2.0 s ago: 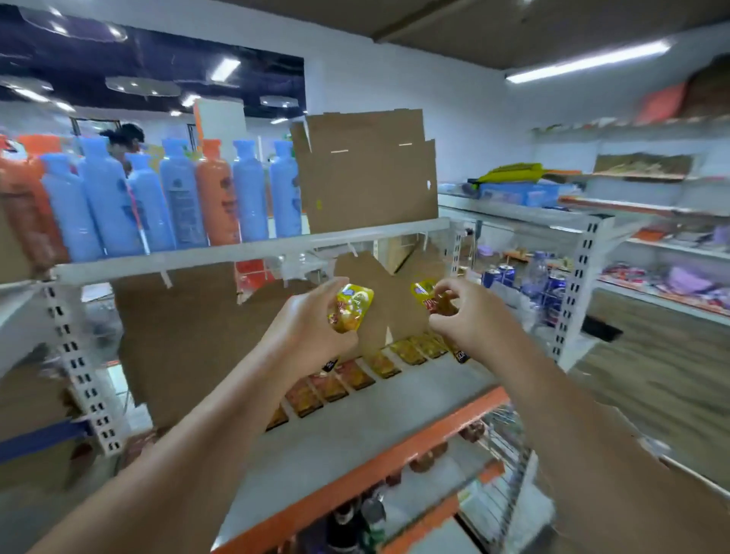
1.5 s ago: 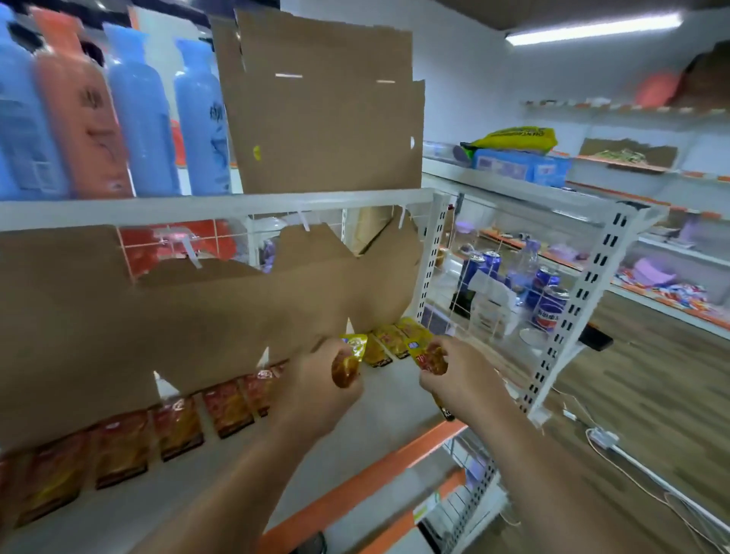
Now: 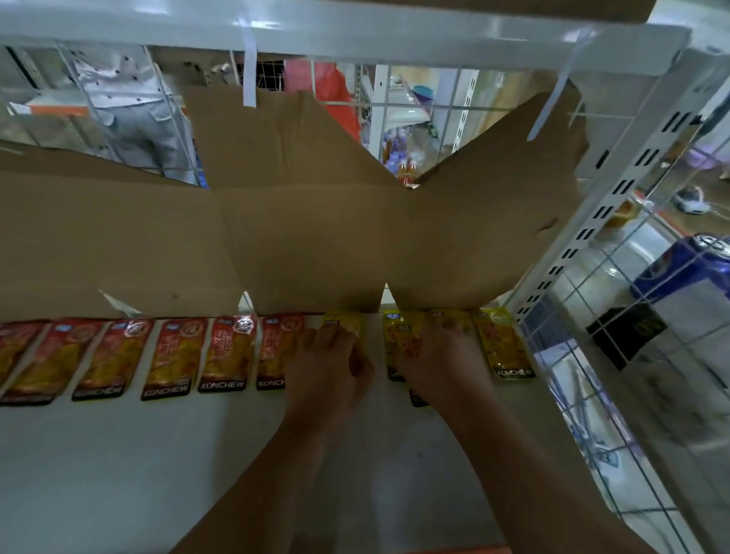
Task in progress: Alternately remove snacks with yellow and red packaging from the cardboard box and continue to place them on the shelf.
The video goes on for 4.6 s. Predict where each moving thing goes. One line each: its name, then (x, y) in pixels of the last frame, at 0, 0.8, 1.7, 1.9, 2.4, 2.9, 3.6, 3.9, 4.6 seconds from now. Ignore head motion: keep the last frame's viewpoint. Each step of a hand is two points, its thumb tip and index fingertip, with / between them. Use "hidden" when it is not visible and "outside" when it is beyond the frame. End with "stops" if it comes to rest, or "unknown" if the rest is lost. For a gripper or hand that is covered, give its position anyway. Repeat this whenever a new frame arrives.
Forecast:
yellow snack packet: (342, 328) (342, 326) (343, 328) (343, 328) (349, 331) (349, 331) (353, 338) (360, 360) hidden
yellow snack packet: (411, 346) (397, 345) (397, 346) (395, 346) (397, 347) (397, 347) (401, 351) (408, 362) hidden
left hand: (361, 362)/(349, 360) (360, 363)/(353, 360) (360, 362)/(356, 356) (361, 364)/(357, 356) (367, 365)/(362, 357) (368, 369)/(359, 361) (370, 368)/(363, 347) (353, 344)/(342, 318) unknown
right hand: (396, 356)/(417, 339) (382, 348)/(409, 329) (385, 349)/(411, 327) (385, 350)/(413, 326) (381, 348)/(411, 332) (387, 351)/(413, 330) (401, 345)/(420, 329) (390, 320)/(397, 300) unknown

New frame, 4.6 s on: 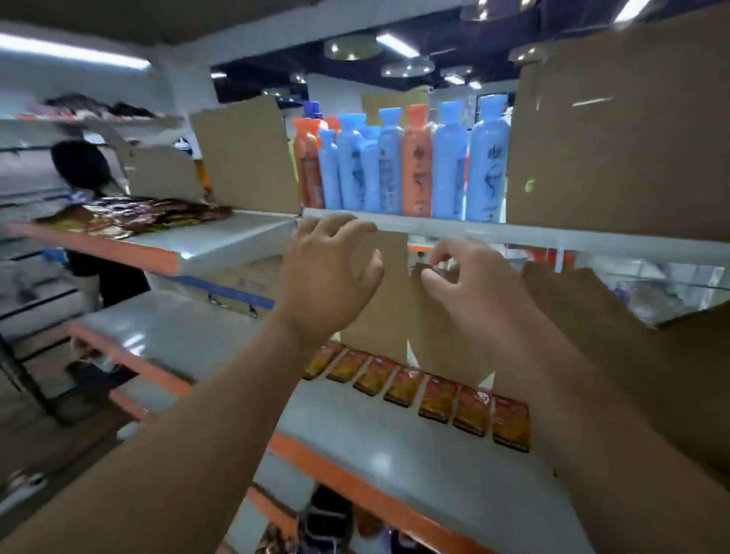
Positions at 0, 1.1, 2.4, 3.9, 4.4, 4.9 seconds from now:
red snack packet: hidden hidden (206, 215) (215, 200) (237, 228) (238, 229)
left hand: (373, 252)/(367, 230) (65, 197)/(73, 183) (143, 205)/(143, 211) (181, 193)/(195, 196) (187, 201)/(197, 200) (186, 222)/(199, 215)
right hand: (422, 270)/(427, 266) (162, 174)/(165, 175) (200, 213)/(216, 214) (229, 185)/(213, 183) (235, 201)/(236, 207) (216, 231)/(237, 224)

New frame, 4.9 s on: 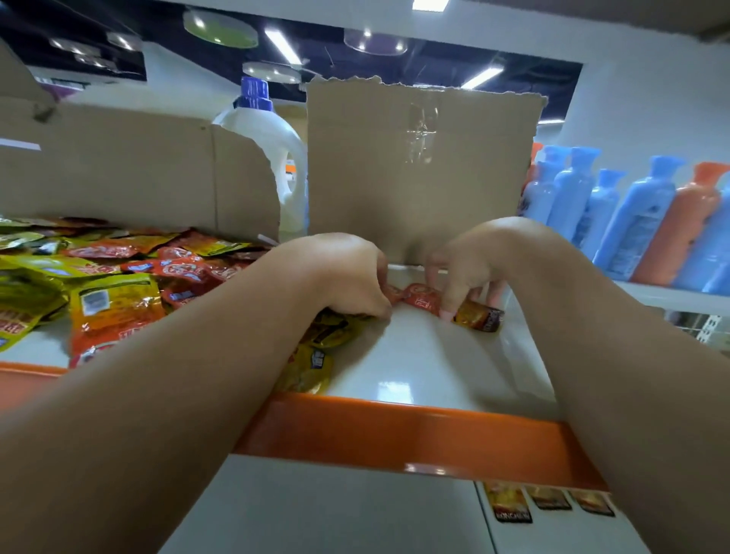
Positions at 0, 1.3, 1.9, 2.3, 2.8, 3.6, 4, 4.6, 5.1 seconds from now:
red snack packet: (389, 295) outside (592, 499) (563, 482) (550, 473) (542, 472) stops
red snack packet: (452, 307) outside (678, 521) (635, 499) (623, 491) (626, 495) (622, 493) (602, 480) (585, 481)
left hand: (390, 304)/(384, 284) outside (609, 522)/(585, 492) (585, 484)/(553, 471) (576, 473)/(548, 470) (568, 485)/(542, 471) (570, 483)/(542, 469) (570, 496)/(547, 460) (571, 497)/(547, 469)
right hand: (448, 320)/(444, 298) outside outside/(697, 544) (643, 523)/(657, 520) (628, 514)/(643, 505) (625, 516)/(642, 509) (618, 515)/(635, 505) (594, 491)/(603, 492) (575, 494)/(581, 478)

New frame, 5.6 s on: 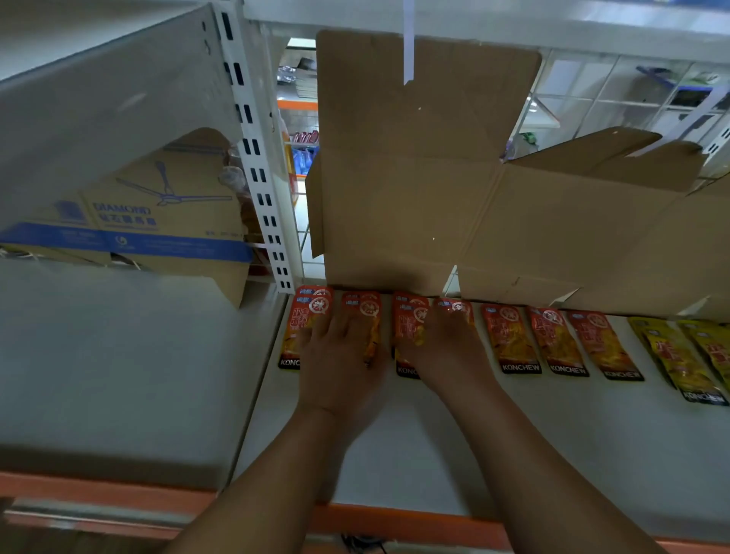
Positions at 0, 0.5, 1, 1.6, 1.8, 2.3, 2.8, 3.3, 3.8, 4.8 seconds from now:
left hand: (378, 344)/(367, 320) (435, 335)/(419, 305) unknown
right hand: (398, 338)/(413, 326) (468, 310)/(480, 302) unknown

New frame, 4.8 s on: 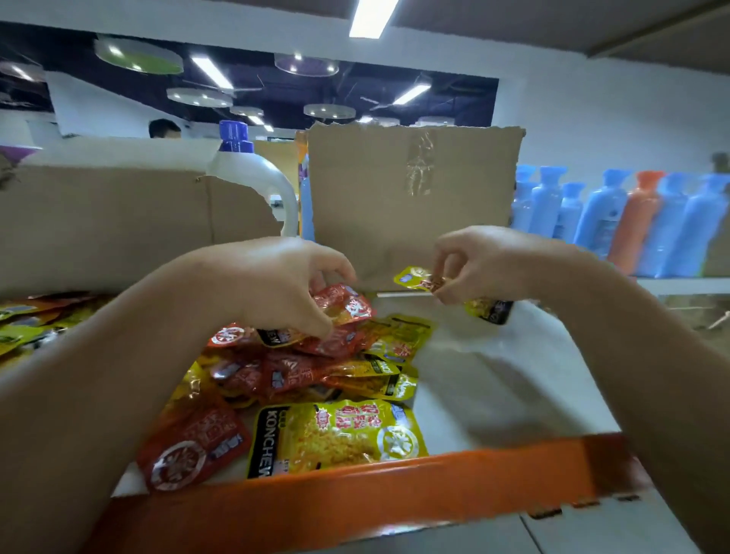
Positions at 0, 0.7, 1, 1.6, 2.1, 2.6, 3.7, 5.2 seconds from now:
red snack packet: (325, 312) outside outside outside (718, 468) (653, 455) (626, 450) (633, 469)
yellow snack packet: (454, 294) outside outside outside outside outside outside outside
left hand: (333, 329)/(362, 280) outside outside outside outside/(711, 456) (668, 460)/(652, 449) (647, 454)/(631, 459) outside
right hand: (430, 303)/(437, 283) outside outside outside outside (720, 449)/(709, 433) (723, 446)/(721, 433) outside

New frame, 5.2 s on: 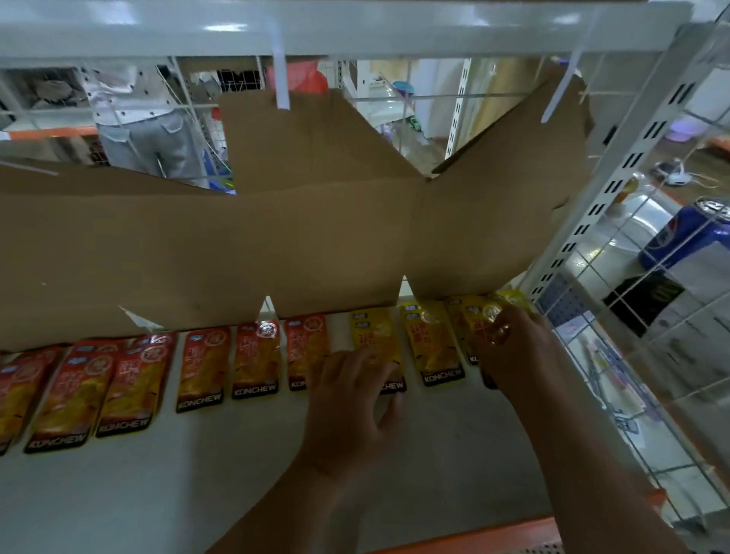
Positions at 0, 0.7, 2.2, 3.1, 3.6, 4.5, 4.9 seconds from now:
red snack packet: (73, 395) (73, 395) (73, 395) (70, 381) (73, 384) (75, 381) (65, 382)
yellow snack packet: (484, 329) (477, 325) (412, 356) hidden hidden hidden hidden
left hand: (396, 395)/(393, 370) (395, 394)/(392, 369) (109, 444)/(104, 404) (81, 425)/(86, 399) (81, 426)/(80, 397) (75, 417)/(80, 403) (71, 432)/(74, 406)
right hand: (470, 333)/(494, 335) (460, 334)/(484, 326) (195, 369)/(206, 351) (102, 353)/(96, 350) (103, 356)/(98, 349) (101, 354)/(88, 340) (89, 341)/(82, 336)

